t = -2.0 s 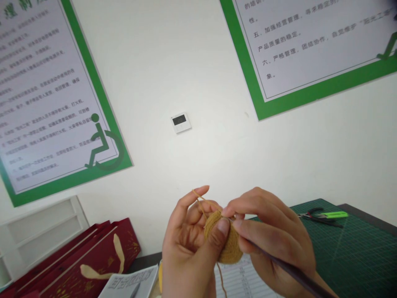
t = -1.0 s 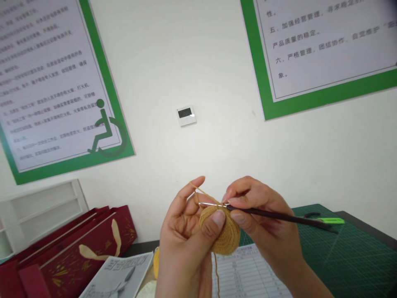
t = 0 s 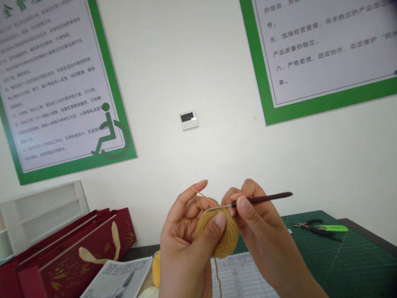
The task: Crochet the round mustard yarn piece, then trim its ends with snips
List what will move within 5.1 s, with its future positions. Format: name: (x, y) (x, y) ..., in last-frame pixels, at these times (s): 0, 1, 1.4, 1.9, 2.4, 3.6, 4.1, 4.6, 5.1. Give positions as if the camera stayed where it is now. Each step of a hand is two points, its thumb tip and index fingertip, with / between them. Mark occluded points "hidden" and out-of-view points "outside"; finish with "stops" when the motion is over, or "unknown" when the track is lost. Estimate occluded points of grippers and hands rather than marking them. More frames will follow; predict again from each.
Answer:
round mustard crochet piece: (218, 233) (224, 232) (232, 233) (231, 238) (231, 238) stops
crochet hook with maroon handle: (249, 201) (256, 197) (261, 192) (281, 196) (309, 238) (308, 224) (309, 218) (309, 227) (309, 232)
left hand: (229, 213)/(205, 183) (235, 213)/(215, 187) (227, 209)/(214, 187) (229, 211)/(213, 188) (225, 209)/(211, 188) (225, 210)/(211, 190) stops
right hand: (237, 203)/(241, 210) (250, 193)/(242, 203) (253, 191)/(246, 198) (262, 200)/(256, 203) (251, 223)/(247, 222) (264, 219)/(260, 216) (263, 216)/(260, 213) (263, 218)/(258, 215) (261, 220)/(258, 218)

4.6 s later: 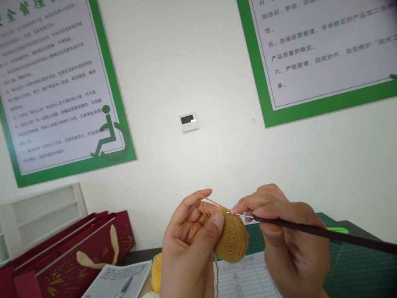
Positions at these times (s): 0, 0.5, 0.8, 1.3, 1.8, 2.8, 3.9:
round mustard crochet piece: (230, 237) (230, 237) (229, 236) (234, 240) (230, 247) (220, 241) (226, 256)
crochet hook with maroon handle: (307, 229) (307, 235) (306, 259) (288, 258) (286, 250) (253, 195) (250, 200)
left hand: (224, 212)/(208, 193) (223, 213)/(208, 194) (223, 212)/(208, 193) (228, 215)/(211, 190) (230, 219)/(209, 185) (228, 215)/(199, 177) (240, 237)/(206, 178)
right hand: (261, 221)/(257, 218) (260, 223)/(257, 221) (256, 229)/(247, 228) (254, 226)/(249, 236) (241, 227)/(241, 230) (254, 187)/(248, 206) (254, 193)/(243, 207)

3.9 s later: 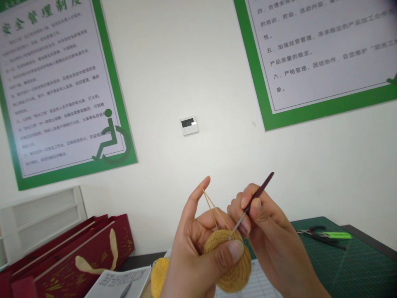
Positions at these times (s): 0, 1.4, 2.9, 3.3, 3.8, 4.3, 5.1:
round mustard crochet piece: (228, 260) (227, 230) (233, 234) (232, 235) (231, 232) (262, 265) (258, 270)
crochet hook with maroon handle: (251, 204) (245, 201) (240, 199) (239, 200) (232, 205) (265, 231) (263, 246)
left hand: (242, 241)/(207, 181) (225, 213)/(207, 189) (227, 213)/(214, 188) (224, 213)/(214, 190) (229, 222)/(222, 198) (260, 247)/(260, 236) (245, 253)/(247, 244)
right hand: (255, 197)/(245, 211) (232, 200)/(231, 208) (225, 199)/(231, 209) (226, 199)/(230, 208) (225, 203)/(229, 213) (253, 233)/(249, 230) (253, 246)/(249, 245)

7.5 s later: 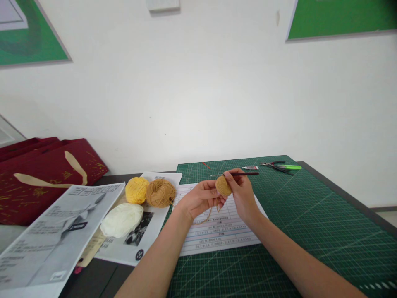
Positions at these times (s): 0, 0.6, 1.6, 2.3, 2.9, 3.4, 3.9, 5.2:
round mustard crochet piece: (224, 186) (223, 185) (222, 188) (218, 193) (221, 191) (231, 181) (232, 179) (224, 188)
crochet hook with maroon handle: (235, 174) (237, 174) (236, 174) (233, 179) (235, 177) (243, 168) (243, 167) (238, 174)
left hand: (221, 189)/(226, 189) (218, 184)/(224, 183) (222, 189)/(225, 188) (215, 191)/(220, 192) (214, 189)/(218, 189) (176, 162)/(179, 160) (173, 165)/(171, 162) (220, 183)/(224, 182)
right hand: (226, 172)/(224, 171) (226, 172)/(225, 171) (224, 173)/(223, 172) (221, 177)/(220, 177) (223, 174)/(222, 174) (236, 165)/(232, 163) (235, 165)/(232, 164) (225, 173)/(224, 172)

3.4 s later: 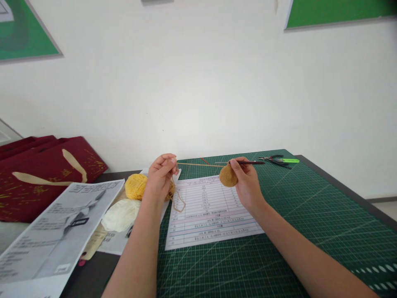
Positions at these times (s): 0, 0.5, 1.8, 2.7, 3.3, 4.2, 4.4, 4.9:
round mustard crochet piece: (229, 175) (230, 173) (222, 182) (222, 182) (215, 182) (213, 185) (212, 182) (209, 187)
crochet hook with maroon handle: (240, 162) (241, 161) (235, 168) (234, 169) (227, 172) (223, 178) (222, 176) (219, 182)
left hand: (174, 157)/(177, 155) (172, 161)/(169, 157) (218, 177)/(222, 176) (221, 184)/(223, 185) (214, 174)/(217, 174) (205, 170)/(208, 169) stops
right hand: (233, 159)/(230, 158) (232, 159)/(230, 158) (223, 167)/(222, 167) (222, 168)/(221, 168) (214, 173)/(213, 171) (211, 177)/(211, 175) (211, 175)/(211, 172) (207, 181)/(207, 179)

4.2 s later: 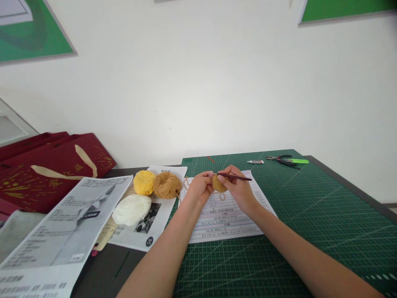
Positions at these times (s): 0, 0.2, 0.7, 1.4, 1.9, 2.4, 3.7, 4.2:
round mustard crochet piece: (220, 183) (218, 180) (215, 185) (216, 183) (216, 184) (216, 184) (214, 184) (228, 175)
crochet hook with maroon handle: (231, 176) (229, 175) (226, 180) (227, 180) (227, 179) (228, 182) (225, 182) (237, 175)

